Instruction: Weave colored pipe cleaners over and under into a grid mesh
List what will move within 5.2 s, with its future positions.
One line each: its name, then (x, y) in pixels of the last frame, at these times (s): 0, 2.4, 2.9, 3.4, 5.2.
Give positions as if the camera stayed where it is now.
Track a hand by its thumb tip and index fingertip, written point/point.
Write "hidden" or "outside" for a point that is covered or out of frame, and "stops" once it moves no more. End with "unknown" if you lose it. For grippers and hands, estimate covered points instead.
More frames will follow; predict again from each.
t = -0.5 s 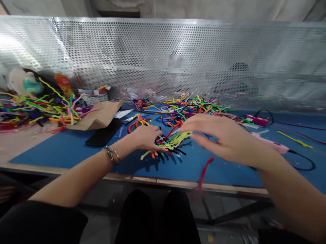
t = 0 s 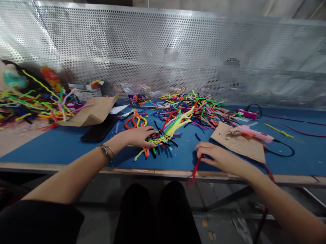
woven multicolored pipe cleaner mesh: (160, 140) (154, 138) (154, 138) (154, 138) (157, 141)
red pipe cleaner: (196, 167) (179, 123) (179, 123) (186, 121) hidden
right hand: (198, 159)/(199, 163) (190, 134)/(190, 139) (191, 133)/(189, 138) (200, 124)/(196, 128) (195, 87)/(195, 84)

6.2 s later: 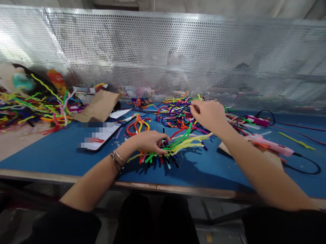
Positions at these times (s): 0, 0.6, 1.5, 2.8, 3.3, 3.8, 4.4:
dark blue pipe cleaner: (182, 104) (201, 100) (189, 135) (198, 114) (163, 113) hidden hidden
left hand: (165, 152)/(168, 143) (163, 112)/(162, 100) (174, 127)/(166, 133) (171, 136)/(171, 112) (164, 162)/(170, 149) (163, 168)/(170, 156) (164, 175)/(174, 157)
right hand: (193, 106)/(193, 109) (214, 106)/(211, 113) (202, 142)/(207, 153) (202, 124)/(209, 134) (171, 116)/(169, 114) (169, 108)/(168, 109) (202, 83)/(193, 87)

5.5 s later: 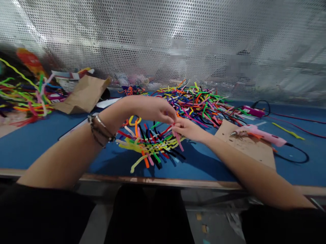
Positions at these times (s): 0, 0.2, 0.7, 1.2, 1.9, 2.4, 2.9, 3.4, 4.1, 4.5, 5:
woven multicolored pipe cleaner mesh: (153, 146) (153, 146) (154, 148) (156, 149) stops
short pink pipe cleaner: (178, 138) (182, 126) (178, 132) (177, 146) (179, 142) (179, 142) (182, 139) (181, 134) (180, 134) (181, 134) (180, 138)
left hand: (172, 125)/(174, 128) (168, 130)/(165, 131) (170, 140)/(173, 138) (174, 146)/(176, 146) (173, 141)/(175, 140) (176, 138)/(173, 139) (177, 133)/(174, 137) (179, 133)/(174, 136) (178, 134)/(175, 136) (176, 135)/(179, 134) (173, 139)/(179, 133)
right hand: (172, 129)/(170, 129) (179, 120)/(178, 123) (183, 131)/(175, 132) (182, 144)/(177, 147) (182, 140)/(178, 144) (183, 140)/(179, 145) (189, 141)/(189, 146) (186, 137)/(185, 143) (186, 135)/(183, 139) (186, 135)/(183, 139) (184, 137)/(179, 141)

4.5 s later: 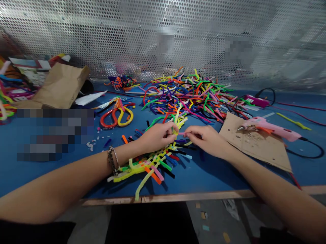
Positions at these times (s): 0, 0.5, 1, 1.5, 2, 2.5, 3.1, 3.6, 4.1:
woven multicolored pipe cleaner mesh: (154, 156) (154, 155) (156, 157) (156, 159) (163, 167) (162, 163) stops
short pink pipe cleaner: (181, 134) (180, 139) (180, 139) (184, 129) (184, 126) (175, 125) (177, 127) stops
left hand: (175, 136)/(178, 134) (172, 141)/(179, 132) (157, 153)/(173, 132) (154, 179)/(172, 152) (176, 180)/(171, 153) (172, 175)/(173, 152) (170, 172)/(172, 146) (161, 152)/(160, 131) (165, 163)/(160, 142)
right hand: (188, 135)/(184, 140) (185, 137)/(180, 143) (186, 138)/(181, 141) (189, 130)/(182, 131) (190, 126)/(185, 131) (171, 136)/(171, 141) (175, 133)/(183, 136) (171, 133)/(180, 135) (173, 133)/(179, 136)

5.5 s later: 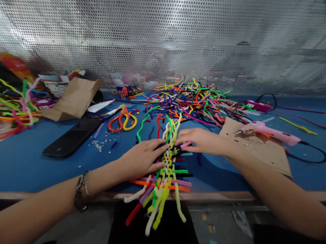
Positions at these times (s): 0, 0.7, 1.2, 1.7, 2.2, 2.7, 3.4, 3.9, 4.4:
woven multicolored pipe cleaner mesh: (165, 163) (164, 164) (163, 165) (163, 167) (163, 165) (155, 163) (155, 147) (155, 146) (155, 142)
short pink pipe cleaner: (185, 144) (184, 150) (185, 146) (184, 154) (184, 153) (191, 133) (170, 151) (166, 149) (167, 134)
left hand: (166, 165)/(169, 147) (166, 164)/(169, 146) (167, 164)/(173, 147) (166, 164)/(174, 150) (168, 165)/(167, 153) (146, 195)/(168, 164) (158, 159)/(157, 141) (157, 155)/(162, 143) (159, 148)/(164, 142)
right hand: (181, 148)/(173, 148) (178, 148)/(175, 150) (179, 147)/(181, 150) (184, 154)/(183, 156) (184, 155)/(185, 156) (182, 142)/(188, 148) (169, 158)/(167, 158) (166, 154)/(169, 155) (170, 138)/(165, 143)

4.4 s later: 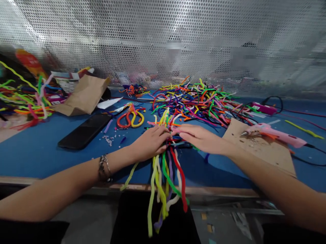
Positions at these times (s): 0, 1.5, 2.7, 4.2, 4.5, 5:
short pink pipe cleaner: (175, 131) (177, 153) (175, 150) (173, 154) (178, 154) hidden
left hand: (166, 145)/(170, 140) (170, 153)/(170, 153) (167, 156)/(167, 156) (158, 176)/(172, 163) (160, 173)/(170, 162) (168, 163)/(165, 166)
right hand: (178, 136)/(173, 140) (180, 152)/(181, 157) (177, 151)/(177, 154) (177, 152)/(178, 157) (176, 154)/(173, 154) (173, 155)/(170, 156)

